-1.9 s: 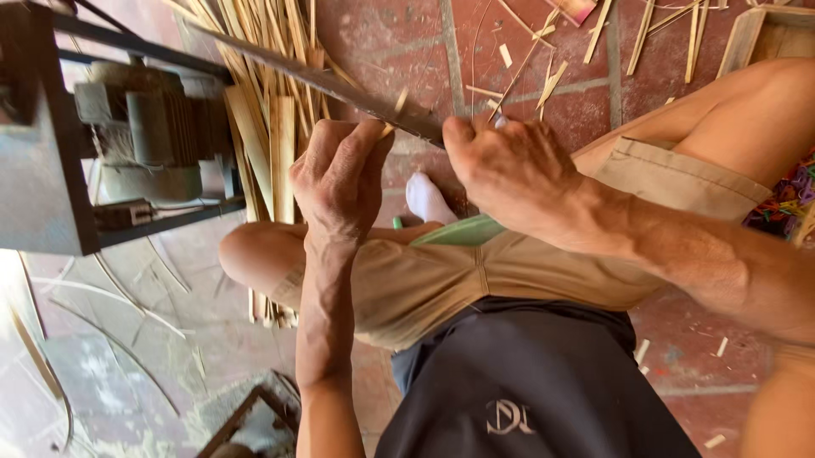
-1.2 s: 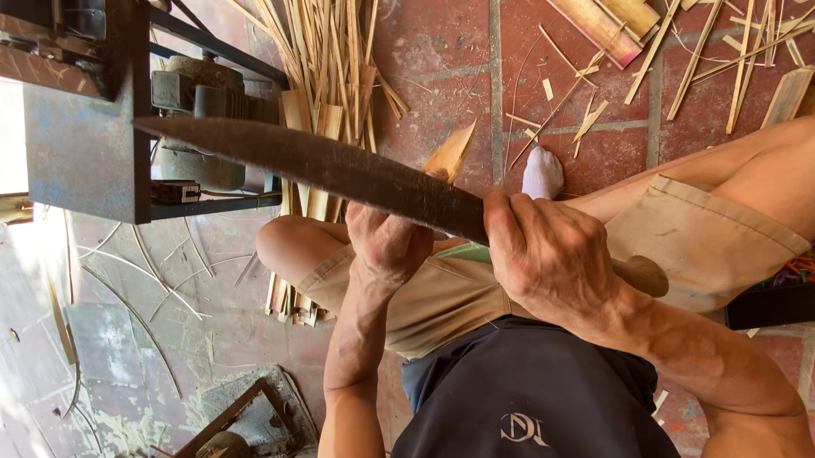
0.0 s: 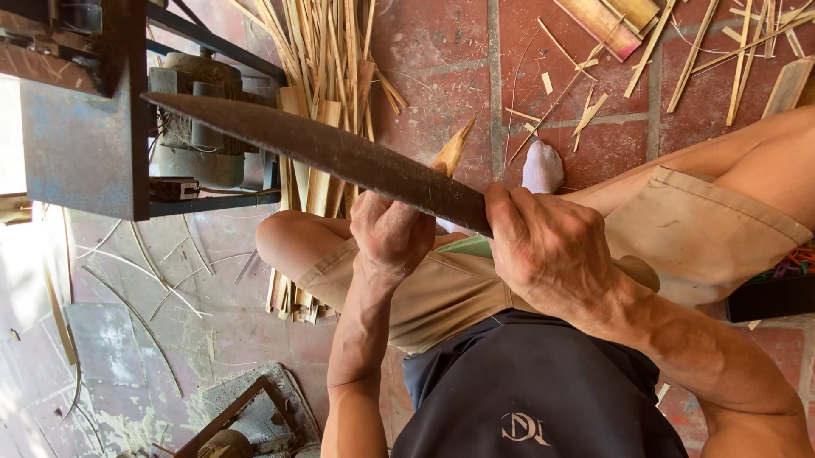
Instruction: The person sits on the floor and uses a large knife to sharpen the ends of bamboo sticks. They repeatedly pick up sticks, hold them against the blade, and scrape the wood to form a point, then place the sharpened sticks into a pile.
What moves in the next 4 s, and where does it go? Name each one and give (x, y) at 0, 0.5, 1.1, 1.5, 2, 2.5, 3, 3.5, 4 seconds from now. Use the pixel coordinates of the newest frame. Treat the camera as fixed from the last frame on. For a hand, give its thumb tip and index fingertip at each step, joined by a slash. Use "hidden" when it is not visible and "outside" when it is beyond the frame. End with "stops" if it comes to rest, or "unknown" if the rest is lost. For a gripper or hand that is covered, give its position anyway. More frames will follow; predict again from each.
large knife: (376, 168) (430, 135) (399, 165) (387, 204) (442, 110) (390, 172) (354, 251) (448, 128) (433, 135)
split bamboo slat: (441, 165) (446, 162) (452, 159) (457, 197) (458, 137) (456, 168) (463, 219) (478, 161) (458, 157)
left hand: (429, 187)/(437, 168) (453, 156)/(451, 143) (447, 177)/(455, 157) (449, 203)/(460, 183) (466, 154)/(462, 142) (451, 192)/(451, 174) (459, 239)/(446, 193) (455, 175)/(457, 162) (444, 167)/(433, 155)
right hand: (509, 212)/(506, 196) (507, 176)/(516, 182) (512, 212)/(521, 198) (514, 219)/(506, 186) (534, 177)/(550, 167) (506, 225)/(507, 206) (518, 262)/(509, 221) (502, 209)/(515, 185) (488, 200)/(501, 190)

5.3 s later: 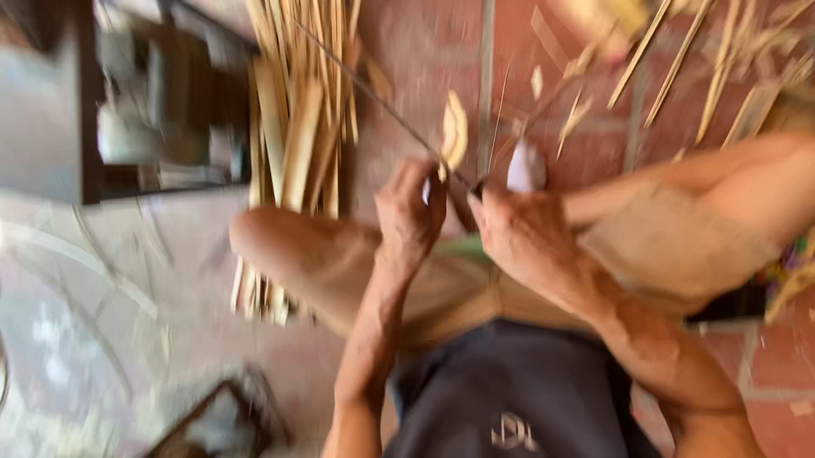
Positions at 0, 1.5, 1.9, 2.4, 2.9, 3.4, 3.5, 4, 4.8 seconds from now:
large knife: (414, 134) (768, 38) (742, 59) (616, 101) (507, 135) (392, 127) (389, 129) (446, 152) (376, 136)
split bamboo slat: (441, 172) (246, 145) stops
bamboo slat with pink end: (588, 25) outside outside (432, 38) (409, 143) (441, 143) (440, 143) (457, 179) (450, 166)
left hand: (443, 173)/(440, 157) outside outside (479, 54)/outside (409, 140)/(400, 124) (428, 160)/(434, 141) (424, 161)/(430, 142) (455, 187)/(449, 178) (431, 179)/(433, 166)
right hand: (465, 209)/(485, 208) (717, 94)/(683, 95) (696, 109)/(674, 108) (600, 149)/(587, 149) (521, 211)/(528, 195) (486, 187)/(488, 154) (493, 185)/(490, 155) (486, 214)/(505, 196) (487, 209)/(502, 209)

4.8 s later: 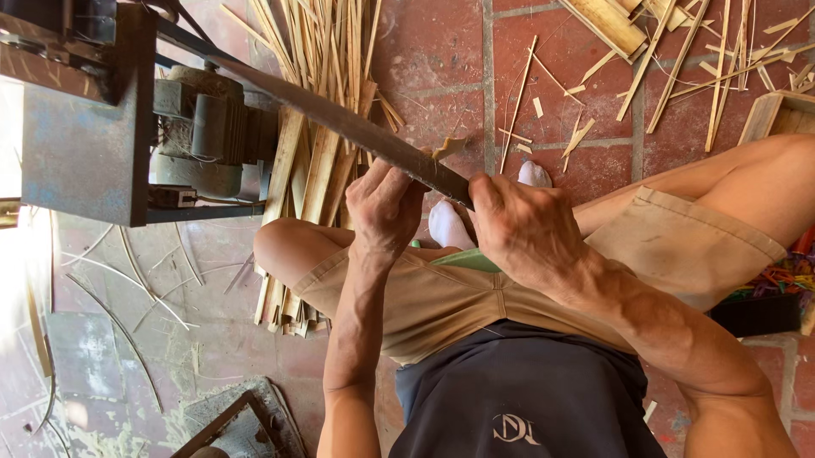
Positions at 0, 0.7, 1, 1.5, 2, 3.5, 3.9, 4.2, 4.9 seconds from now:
large knife: (376, 140) (434, 123) (406, 135) (374, 172) (423, 105) (432, 121) (427, 130) (384, 160) (417, 136)
bamboo slat with pink end: (436, 154) (440, 148) (438, 153) (435, 174) (439, 146) (440, 167) (453, 153) (446, 169) (447, 163)
left hand: (424, 175)/(424, 160) (436, 163)/(429, 153) (427, 173)/(425, 158) (417, 196)/(426, 173) (450, 134)/(448, 119) (452, 155)/(449, 139) (445, 161)/(442, 152) (451, 179)/(443, 165) (440, 172)/(441, 155)
right hand: (476, 202)/(490, 201) (511, 167)/(523, 171) (484, 202)/(495, 200) (487, 228)/(492, 206) (512, 154)/(521, 159) (514, 184)/(521, 182) (488, 206)/(506, 201) (491, 217)/(493, 206) (471, 203)/(487, 199)

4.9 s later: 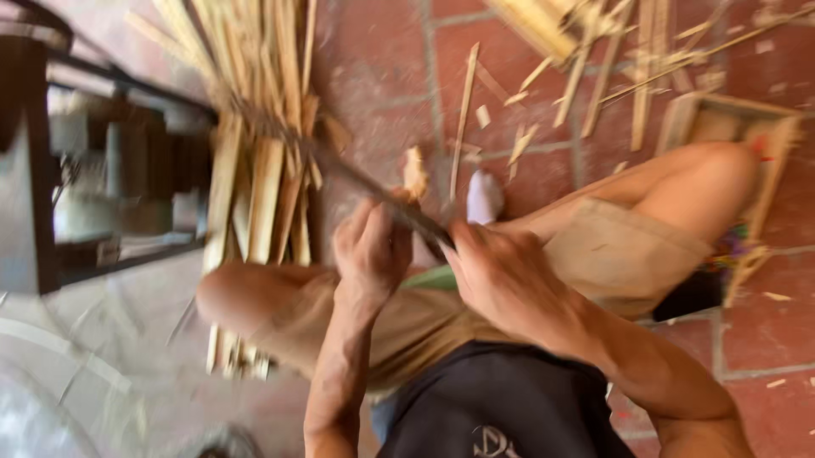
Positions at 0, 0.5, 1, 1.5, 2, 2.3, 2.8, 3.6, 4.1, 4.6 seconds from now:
large knife: (376, 191) (388, 200) (613, 111) (656, 42) (660, 71) (638, 74) (651, 40) (480, 159) (464, 127) (346, 170)
bamboo slat with pink end: (410, 191) (405, 194) (230, 239) (240, 194) stops
wide green-backed bamboo slat: (532, 28) (532, 28) (532, 28) (532, 28) outside outside hidden (303, 176) (366, 154) (400, 162)
narrow yellow bamboo slat: hidden hidden hidden hidden hidden outside (501, 64) stops
left hand: (406, 222)/(404, 206) (388, 198)/(391, 208) (222, 189)/(218, 214) (474, 37)/(460, 26) (489, 35)/(481, 34) (458, 79)/(445, 89) (487, 67)/(462, 76) (401, 119)/(366, 84) (376, 149)/(361, 123) (399, 172)/(396, 155)
right hand: (442, 252)/(458, 248) (459, 257)/(476, 261) (592, 159)/(579, 168) (632, 112)/(611, 117) (577, 124)/(568, 134) (596, 136)/(590, 148) (620, 96)/(609, 108) (498, 197)/(513, 209) (487, 194)/(498, 192) (449, 198)/(445, 162)

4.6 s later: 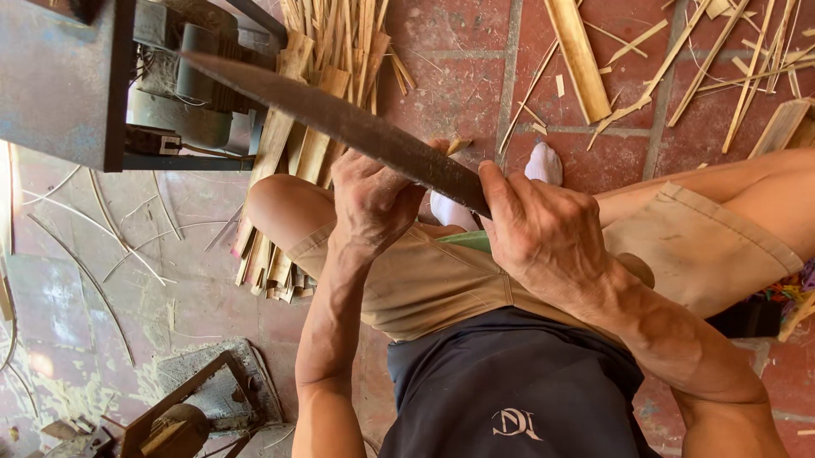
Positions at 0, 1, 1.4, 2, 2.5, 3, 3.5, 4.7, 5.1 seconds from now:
large knife: (388, 146) (433, 136) (431, 115) (397, 129) (391, 148) (434, 108) (429, 119) (453, 122) (376, 137)
wide green-backed bamboo slat: (442, 149) (448, 167) (438, 144) (441, 149) (438, 165) (442, 131) (443, 127) (467, 124) (451, 144)
left hand: (441, 161)/(444, 144) (455, 167)/(443, 156) (459, 149)/(451, 146) (437, 162)/(440, 150) (450, 160)/(458, 150) (456, 135)/(444, 138) (438, 133)/(438, 122) (448, 142)/(442, 124) (421, 159)/(431, 146)
right hand: (484, 199)/(490, 162) (486, 209)/(502, 198) (525, 174)/(545, 178) (481, 213)/(496, 196) (474, 210)/(487, 186) (513, 178)/(528, 171) (484, 196)/(496, 180) (474, 184)/(489, 174) (483, 200)/(485, 178)

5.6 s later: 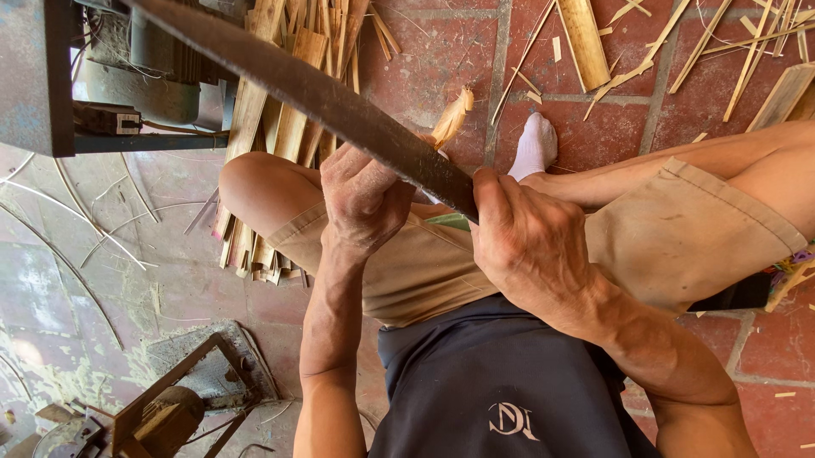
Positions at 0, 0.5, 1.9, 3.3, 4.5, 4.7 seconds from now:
large knife: (369, 131) (414, 142) (460, 131) (473, 115) (731, 62) (730, 42)
wide green-backed bamboo slat: (436, 140) (441, 168) (456, 127) (452, 133) outside outside
narrow yellow bamboo slat: (583, 43) (583, 43) (583, 43) (583, 43) (583, 43) outside
left hand: (416, 159)/(426, 150) (449, 153)/(447, 150) (459, 143)/(452, 132) (450, 127)/(451, 129) (524, 0)/outside outside
right hand: (482, 206)/(488, 188) (499, 201)/(516, 192) (483, 202)/(502, 185) (505, 192)/(513, 198) (714, 120)/(693, 116) (707, 114)/(687, 111)

